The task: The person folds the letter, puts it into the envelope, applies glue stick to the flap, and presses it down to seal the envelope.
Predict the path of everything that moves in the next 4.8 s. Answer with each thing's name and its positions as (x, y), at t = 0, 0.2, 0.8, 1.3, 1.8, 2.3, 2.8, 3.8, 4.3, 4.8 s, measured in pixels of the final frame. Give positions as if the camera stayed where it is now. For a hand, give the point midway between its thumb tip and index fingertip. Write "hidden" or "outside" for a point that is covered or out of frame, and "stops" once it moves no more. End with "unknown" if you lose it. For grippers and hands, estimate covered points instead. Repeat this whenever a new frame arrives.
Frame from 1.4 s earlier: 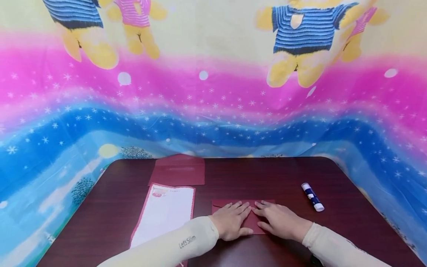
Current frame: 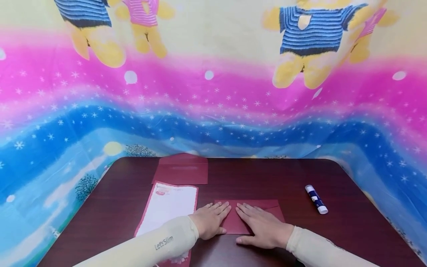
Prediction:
dark red envelope: (247, 216) (248, 216) (247, 216) (248, 217) (248, 217) (249, 216) (247, 210) (243, 190) (242, 182) (240, 176)
right hand: (238, 225) (246, 224) (265, 223) (267, 224) (267, 229) (264, 246) (261, 237) (253, 210) (252, 199) (249, 193)

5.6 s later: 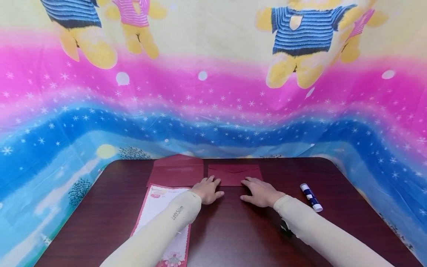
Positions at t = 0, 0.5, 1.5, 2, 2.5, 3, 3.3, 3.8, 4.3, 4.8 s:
white letter with red border: (163, 219) (163, 219) (163, 219) (163, 219) (163, 219) (164, 222) (171, 217) (180, 208) (202, 206) (215, 204)
left hand: (224, 186) (221, 188) (202, 191) (185, 192) (155, 197) (147, 209) (154, 210) (165, 200) (187, 195) (197, 199)
right hand: (244, 190) (240, 190) (226, 205) (220, 211) (216, 219) (214, 219) (216, 218) (220, 211) (224, 204) (235, 203)

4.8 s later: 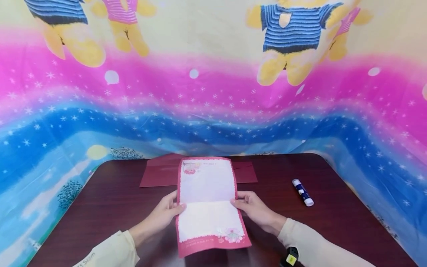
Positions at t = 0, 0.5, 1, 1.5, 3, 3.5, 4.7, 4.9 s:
white letter with red border: (208, 202) (213, 214) (221, 231) (215, 219) (220, 220) (216, 208) (220, 207) (220, 208)
left hand: (190, 198) (193, 208) (205, 214) (205, 210) (213, 222) (209, 213) (147, 183) (147, 185)
right hand: (228, 201) (236, 196) (227, 198) (232, 190) (225, 200) (223, 205) (227, 203) (227, 204)

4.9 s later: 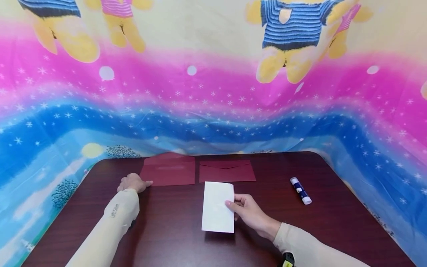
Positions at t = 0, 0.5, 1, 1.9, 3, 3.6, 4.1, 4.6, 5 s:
white letter with red border: (219, 207) (219, 206) (221, 204) (220, 202) (225, 197) stops
dark red envelope: (168, 171) (167, 174) (167, 172) (178, 190) (200, 199) (201, 201) stops
left hand: (144, 184) (140, 175) (144, 167) (161, 171) (186, 187) (184, 187) (186, 189) (181, 191) (186, 198)
right hand: (225, 203) (226, 202) (228, 200) (227, 196) (233, 193) (233, 194) (234, 189) (229, 195) (232, 195)

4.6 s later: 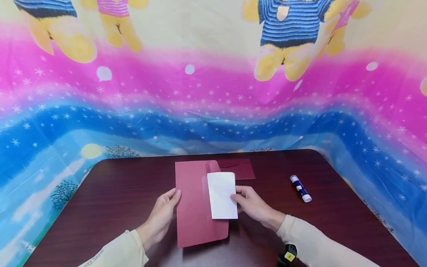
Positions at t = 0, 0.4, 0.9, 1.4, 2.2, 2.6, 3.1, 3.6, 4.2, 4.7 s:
dark red envelope: (200, 202) (202, 202) (204, 200) (207, 196) (210, 196) (211, 196) (210, 198) (209, 201) (196, 194) (189, 183)
left hand: (181, 191) (185, 197) (189, 195) (190, 193) (198, 194) (195, 194) (192, 197) (201, 203) (192, 199) (189, 191)
right hand: (228, 194) (232, 194) (230, 196) (231, 187) (227, 191) (225, 191) (222, 191) (218, 193) (218, 190) (228, 199)

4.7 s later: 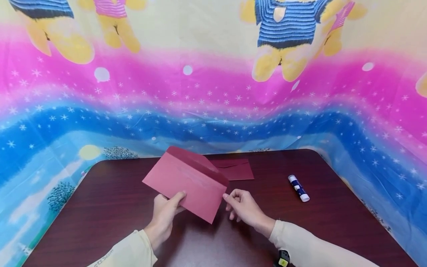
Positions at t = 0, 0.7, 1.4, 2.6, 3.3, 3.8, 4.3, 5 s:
dark red envelope: (187, 184) (199, 187) (204, 207) (210, 217) stops
blue and white glue stick: (298, 188) (298, 188) (298, 188) (298, 188) (298, 188) (298, 188) (297, 187) (279, 183)
left hand: (188, 192) (170, 181) (173, 207) (178, 219) (190, 212) (204, 217) (212, 225) (215, 220)
right hand: (227, 199) (228, 196) (237, 203) (242, 213) (254, 202) (282, 189) (299, 188) (282, 188)

